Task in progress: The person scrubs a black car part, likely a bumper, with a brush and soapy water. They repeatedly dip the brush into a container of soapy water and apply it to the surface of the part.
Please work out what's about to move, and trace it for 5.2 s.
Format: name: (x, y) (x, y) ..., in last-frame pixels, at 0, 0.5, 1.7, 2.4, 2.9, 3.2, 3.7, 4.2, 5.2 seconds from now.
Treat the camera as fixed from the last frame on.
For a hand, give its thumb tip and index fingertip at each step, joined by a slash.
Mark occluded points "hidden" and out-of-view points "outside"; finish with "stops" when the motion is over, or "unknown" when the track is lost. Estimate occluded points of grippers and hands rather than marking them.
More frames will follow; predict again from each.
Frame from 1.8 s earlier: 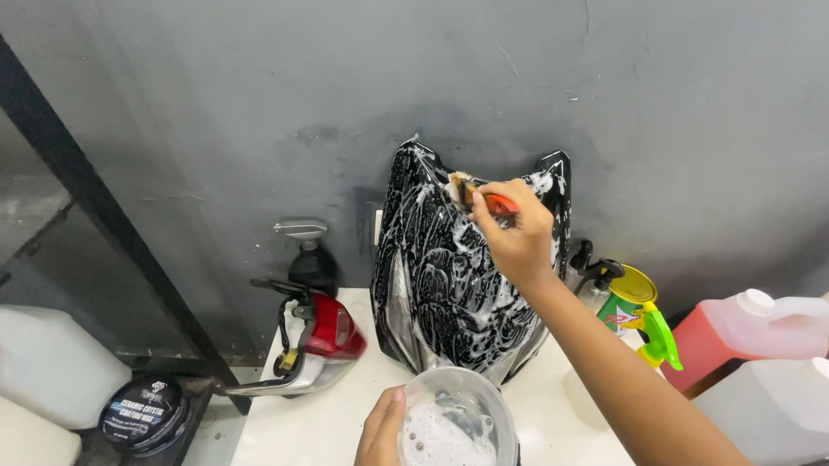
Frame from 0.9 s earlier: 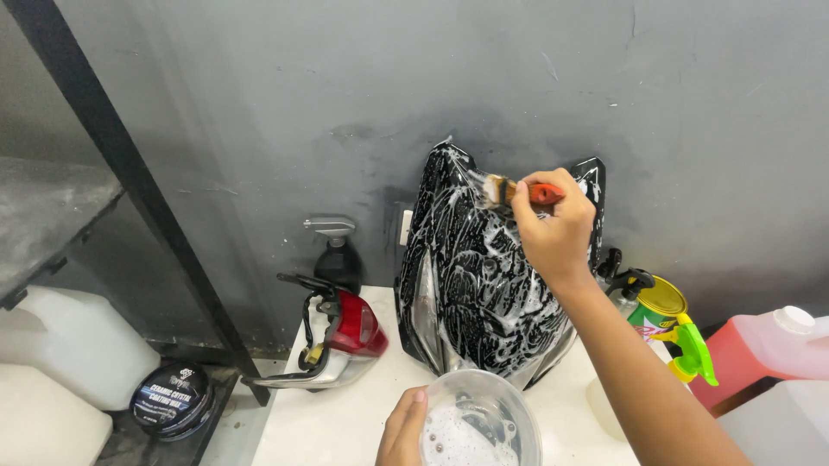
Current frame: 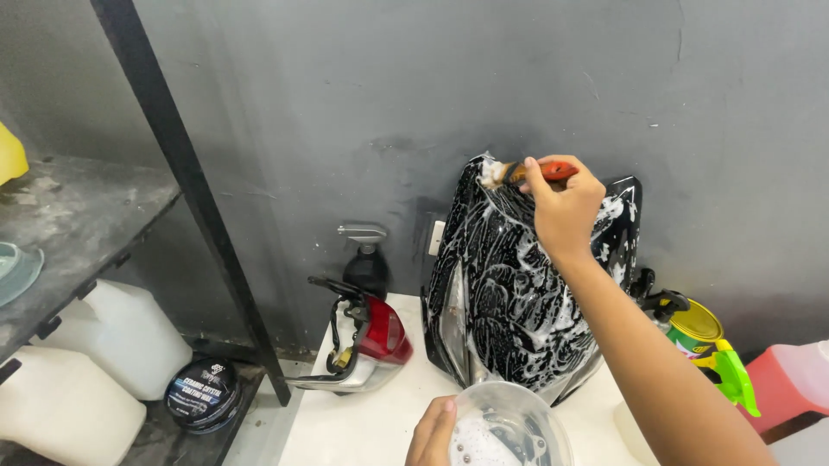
paintbrush with orange handle: (528, 171) (510, 170) (490, 196) (552, 244) (604, 266) (614, 270) (613, 274) (648, 254) (639, 296)
clear plastic tub of soapy water: (509, 436) (511, 437) (511, 435) (508, 439) (512, 442) (508, 440) (506, 441) (500, 437) (487, 436)
left hand: (449, 406)/(472, 413) (450, 405)/(477, 414) (450, 402)/(478, 409) (445, 404)/(466, 400) (451, 402)/(473, 402) (448, 406)/(461, 399) (447, 400)/(474, 401) (446, 402)/(457, 394) (436, 401)/(432, 391)
right hand: (529, 160)/(530, 169) (506, 162)/(511, 169) (487, 190)/(486, 194) (550, 236)/(551, 245) (607, 260)/(606, 268) (613, 267)/(612, 271) (607, 285)/(608, 277) (650, 255)/(648, 253) (645, 288)/(643, 294)

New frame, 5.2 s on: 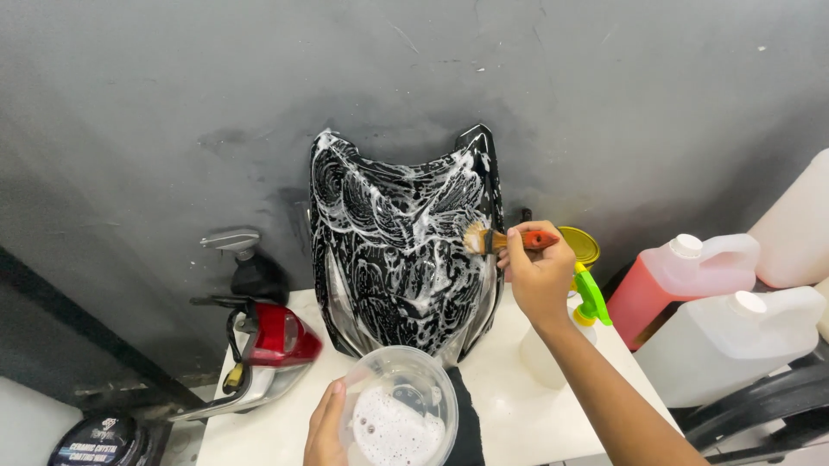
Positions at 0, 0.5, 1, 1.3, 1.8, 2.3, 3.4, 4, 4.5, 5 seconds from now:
paintbrush with orange handle: (510, 239) (498, 244) (511, 225) (519, 226) (527, 213) (527, 232) (520, 299) (523, 318) (505, 346) (496, 361)
clear plastic tub of soapy water: (399, 408) (397, 408) (396, 408) (393, 407) (393, 407) (390, 409) (378, 421) (383, 420) (386, 414) (389, 414)
left hand: (339, 391)/(341, 380) (338, 382)/(340, 378) (334, 381)/(337, 379) (330, 381)/(355, 367) (332, 382)/(343, 376) (331, 380)/(350, 368) (318, 386)/(350, 372) (323, 385)/(354, 370) (324, 384)/(355, 378) (327, 384)/(355, 377)
right hand: (513, 230)/(513, 237) (501, 236)/(500, 241) (516, 216)/(514, 221) (525, 216)/(522, 221) (531, 204)/(531, 211) (529, 223)/(530, 232) (517, 290)/(519, 298) (519, 310)/(521, 316) (501, 342)/(503, 349) (492, 365)/(493, 368)

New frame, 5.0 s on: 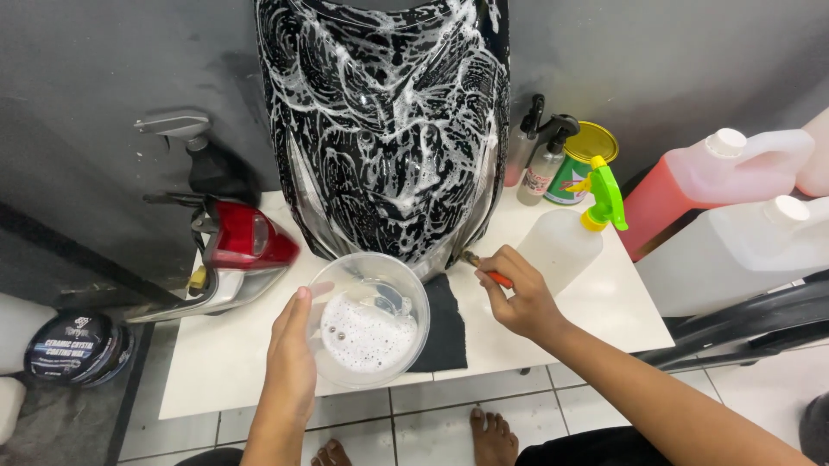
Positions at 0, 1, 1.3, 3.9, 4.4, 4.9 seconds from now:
paintbrush with orange handle: (486, 269) (520, 212) (538, 163) outside outside outside
clear plastic tub of soapy water: (368, 320) (368, 321) (367, 321) (377, 306) stops
left hand: (297, 289)/(332, 282) (298, 290)/(334, 282) (295, 289)/(335, 281) (327, 284)/(354, 274) unknown
right hand: (481, 273)/(482, 276) (516, 204)/(520, 211) (538, 152)/(541, 163) outside outside outside

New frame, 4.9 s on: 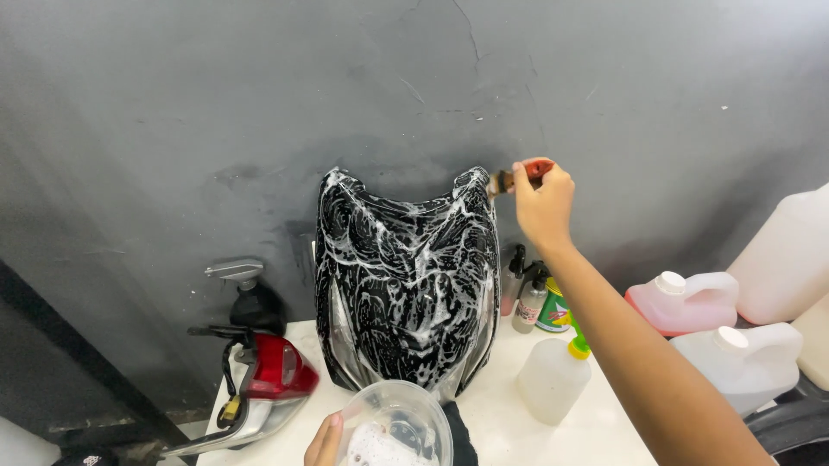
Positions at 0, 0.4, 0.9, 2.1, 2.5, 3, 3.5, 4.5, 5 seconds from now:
paintbrush with orange handle: (519, 176) (492, 174) (488, 198) (449, 285) (432, 278) (402, 282) (392, 271) (367, 289) (371, 290)
left hand: (338, 414)/(367, 409) (339, 413)/(367, 404) (338, 426)/(342, 411) (330, 419)/(347, 410) (331, 416)/(341, 411) (335, 417)/(348, 414) (336, 419)/(352, 408) (327, 420)/(356, 412) (325, 419)/(346, 410)
right hand: (518, 164)/(512, 172) (491, 175)/(486, 176) (484, 203)/(482, 204) (446, 295)/(441, 293) (427, 287)/(424, 280) (400, 293)/(395, 286) (384, 274)/(386, 278) (366, 301)/(364, 301) (367, 301)/(372, 303)

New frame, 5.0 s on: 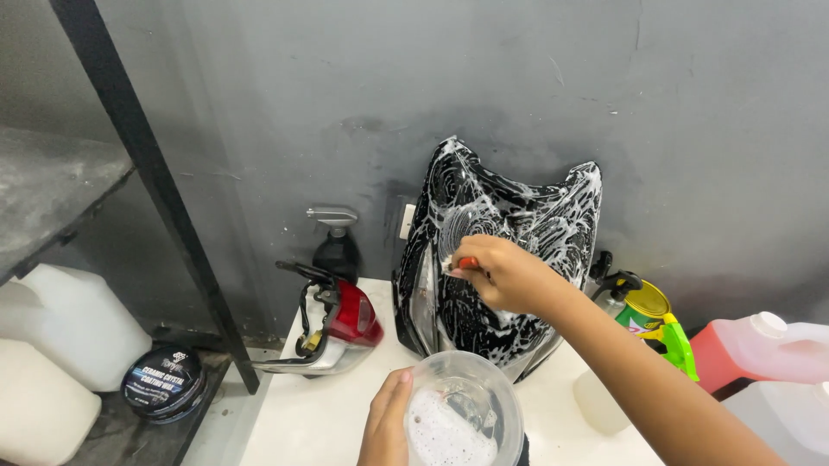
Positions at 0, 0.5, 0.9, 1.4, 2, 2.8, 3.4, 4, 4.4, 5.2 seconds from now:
paintbrush with orange handle: (461, 263) (469, 288) (469, 320) (470, 335) (484, 343) (549, 332) (512, 398) (499, 417) (513, 440) (513, 436)
clear plastic tub of soapy water: (464, 412) (460, 417) (456, 418) (454, 419) (448, 417) (458, 419) (470, 423) (495, 453) (485, 445) (483, 440)
left hand: (403, 372)/(417, 370) (403, 375)/(427, 384) (399, 374)/(425, 379) (397, 375)/(424, 382) (386, 375)/(399, 367) (406, 377)/(418, 376) (422, 379)/(434, 381) (455, 394)/(478, 418) (440, 389)/(467, 401) (438, 388)/(461, 386)
right hand: (456, 272)/(459, 276) (471, 293)/(468, 299) (470, 328)/(471, 334) (474, 338)/(472, 349) (481, 358)/(474, 345) (549, 335)/(541, 330) (506, 396)/(498, 404) (495, 429)/(484, 420) (503, 446)/(504, 455) (501, 438)/(504, 450)

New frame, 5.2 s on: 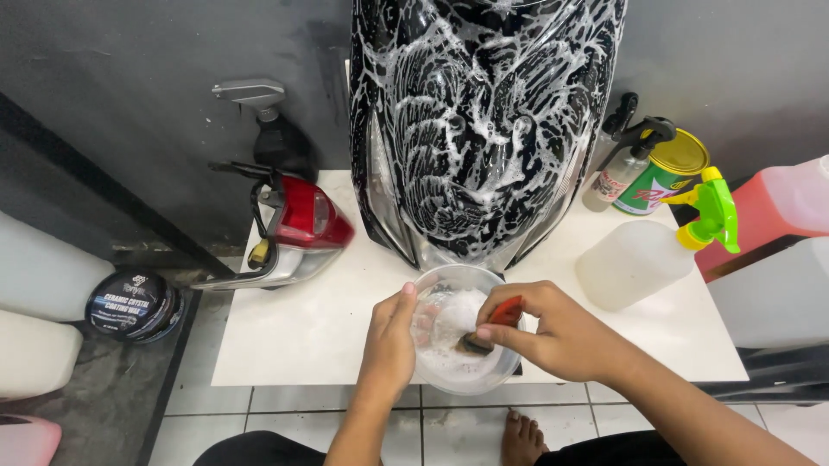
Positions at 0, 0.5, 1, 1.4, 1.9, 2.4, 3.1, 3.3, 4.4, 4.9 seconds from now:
paintbrush with orange handle: (491, 328) (466, 321) (479, 278) (498, 269) (488, 262) (479, 283) (484, 287) (492, 282) (497, 266) (501, 270)
clear plastic tub of soapy water: (464, 330) (468, 327) (470, 294) (474, 285) (476, 291) (463, 307) (470, 317) (474, 324) (477, 314) (488, 322)
left hand: (409, 283)/(440, 276) (415, 281)/(426, 320) (414, 241)/(443, 249) (412, 234)/(447, 239) (418, 233)/(452, 241) (399, 255)/(442, 264) (411, 262)/(434, 303) (417, 263)/(435, 305) (416, 262)/(455, 282) (430, 265)/(469, 267)
right hand: (476, 332)/(482, 341) (464, 333)/(450, 326) (470, 286)/(456, 279) (489, 270)/(479, 264) (482, 268)/(476, 259) (475, 301)/(467, 279) (480, 301)/(470, 287) (486, 294)/(478, 287) (490, 284)/(498, 261) (489, 284)/(505, 267)

